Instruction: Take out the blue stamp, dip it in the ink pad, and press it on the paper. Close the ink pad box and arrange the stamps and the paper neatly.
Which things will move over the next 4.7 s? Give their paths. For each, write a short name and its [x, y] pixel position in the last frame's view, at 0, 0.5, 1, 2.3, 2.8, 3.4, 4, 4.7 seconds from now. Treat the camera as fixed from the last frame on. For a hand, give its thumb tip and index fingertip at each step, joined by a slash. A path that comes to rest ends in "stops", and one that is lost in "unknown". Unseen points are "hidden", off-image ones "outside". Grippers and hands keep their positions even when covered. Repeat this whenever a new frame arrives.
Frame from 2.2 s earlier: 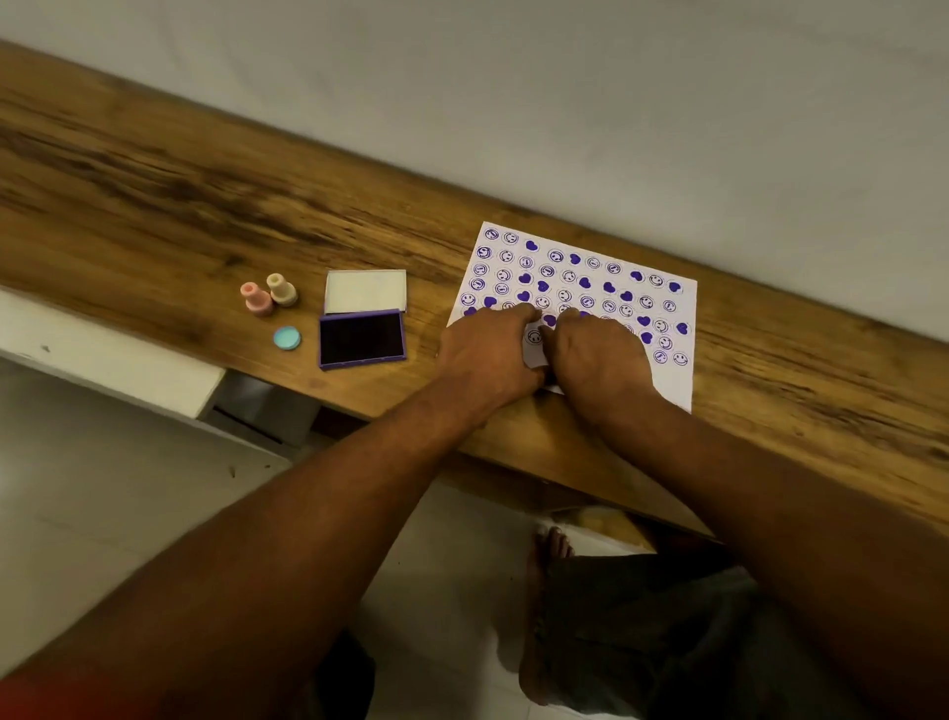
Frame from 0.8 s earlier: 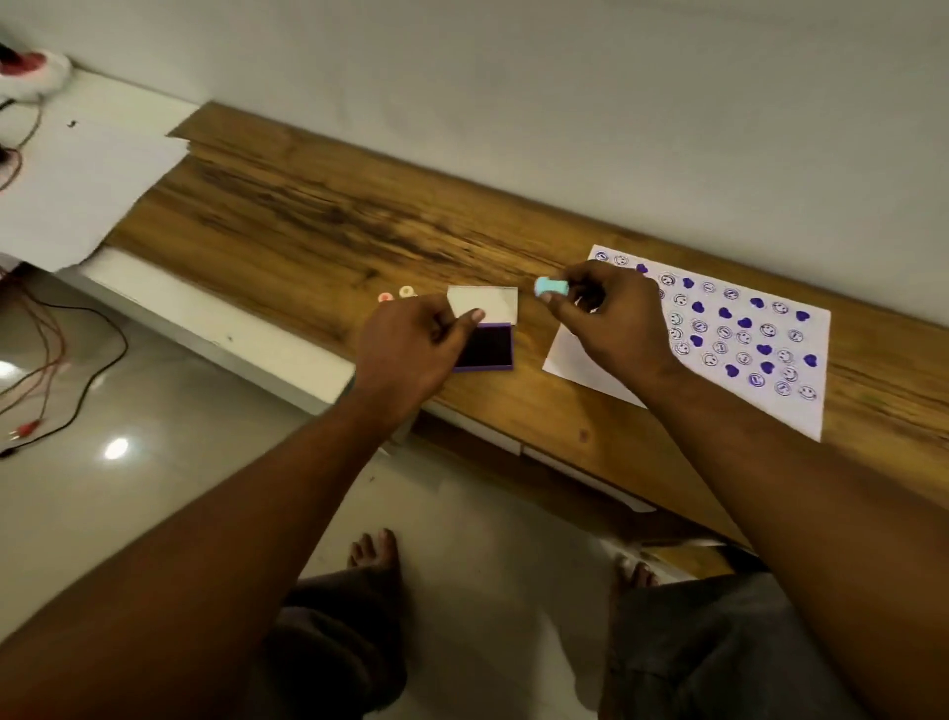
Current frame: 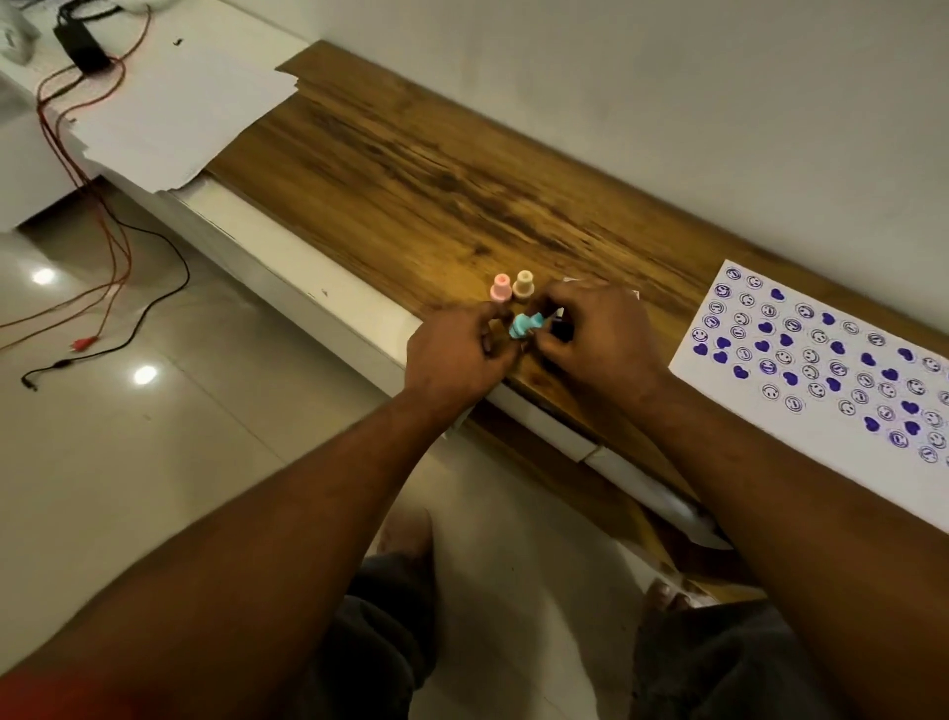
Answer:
left hand: [524, 334]/[512, 306] [521, 335]/[510, 306] [521, 333]/[512, 307] [568, 379]/[536, 368] [571, 371]/[535, 366] [574, 372]/[536, 368] [569, 373]/[538, 364] [577, 356]/[541, 353]
right hand: [533, 329]/[531, 309] [524, 326]/[515, 304] [522, 326]/[506, 303] [622, 287]/[630, 277] [606, 320]/[595, 308] [597, 367]/[599, 320] [594, 388]/[589, 337] [588, 382]/[580, 334]

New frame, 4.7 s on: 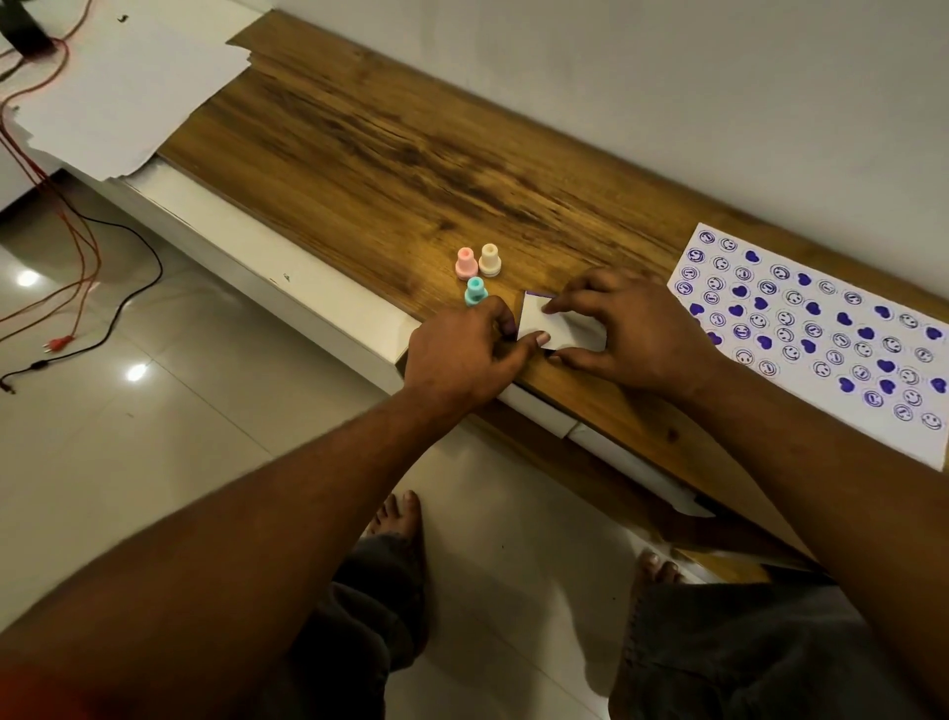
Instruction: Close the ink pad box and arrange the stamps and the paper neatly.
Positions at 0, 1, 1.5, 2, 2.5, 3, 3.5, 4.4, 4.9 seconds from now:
purple ink pad box with white lid: [562, 324] [562, 322] [561, 323] [566, 325] [571, 326] [569, 323] [574, 323] [583, 306] [624, 227]
left hand: [542, 326]/[507, 326] [526, 313]/[511, 319] [529, 310]/[513, 302] [528, 301]/[511, 296] [531, 300]/[513, 296] [550, 313]/[518, 298] [541, 332]/[518, 301] [545, 305]/[525, 294] [553, 304]/[536, 286]
right hand: [554, 352]/[545, 304] [551, 353]/[544, 302] [551, 351]/[545, 303] [551, 351]/[548, 303] [554, 351]/[555, 296] [547, 346]/[560, 286] [558, 349]/[551, 285] [551, 348]/[593, 266] [598, 272]/[640, 193]

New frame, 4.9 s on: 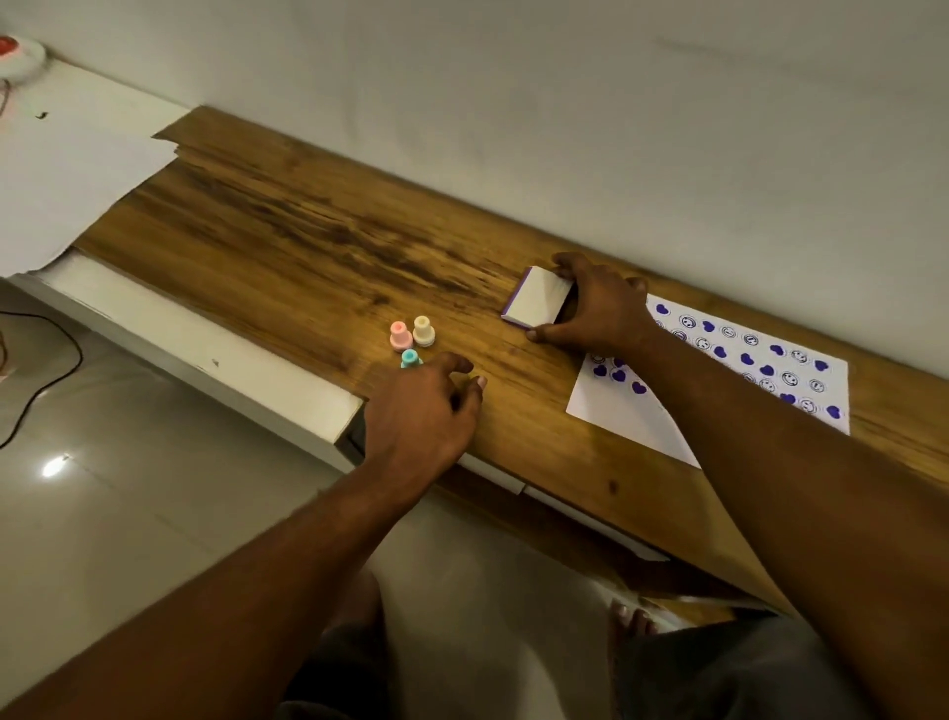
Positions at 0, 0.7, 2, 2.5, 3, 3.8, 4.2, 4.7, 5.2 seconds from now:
cream stamp: [424, 331] [424, 331] [500, 247] [508, 245] stops
pink stamp: [400, 336] [400, 336] [400, 336] [400, 336] [400, 336] [488, 262] stops
left hand: [483, 371]/[467, 353] [497, 371]/[484, 353] [381, 349]/[371, 332] stops
right hand: [525, 334]/[554, 260] [533, 324]/[562, 248] [497, 248]/[508, 240] [502, 249]/[517, 235] [425, 336]/[392, 314] [485, 254]/[504, 261] [483, 264]/[510, 265] [417, 368]/[400, 331] [421, 370]/[411, 345]

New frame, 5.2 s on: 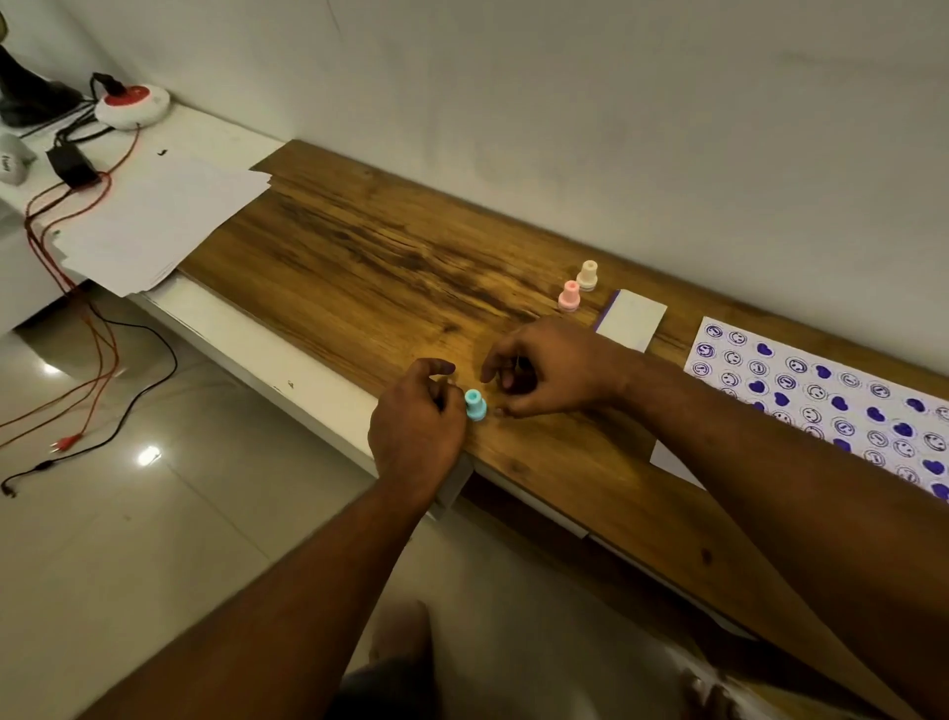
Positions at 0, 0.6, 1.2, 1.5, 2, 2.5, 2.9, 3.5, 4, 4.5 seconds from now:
blue stamp: [474, 404] [553, 315] stops
left hand: [450, 380]/[446, 362] [450, 378]/[449, 358] [450, 378]/[446, 359] [468, 373]/[464, 352] [686, 484]/[678, 429] [684, 496]/[670, 441] [677, 489]/[667, 440] [678, 489]/[670, 440] [672, 488]/[657, 436] [671, 492]/[653, 442]
right hand: [493, 406]/[482, 378] [544, 317]/[566, 313] [537, 322]/[571, 315] [639, 269]/[668, 253] outside [658, 383]/[702, 293] [595, 349]/[643, 270] [638, 330]/[690, 248] [916, 554]/outside [918, 554]/outside

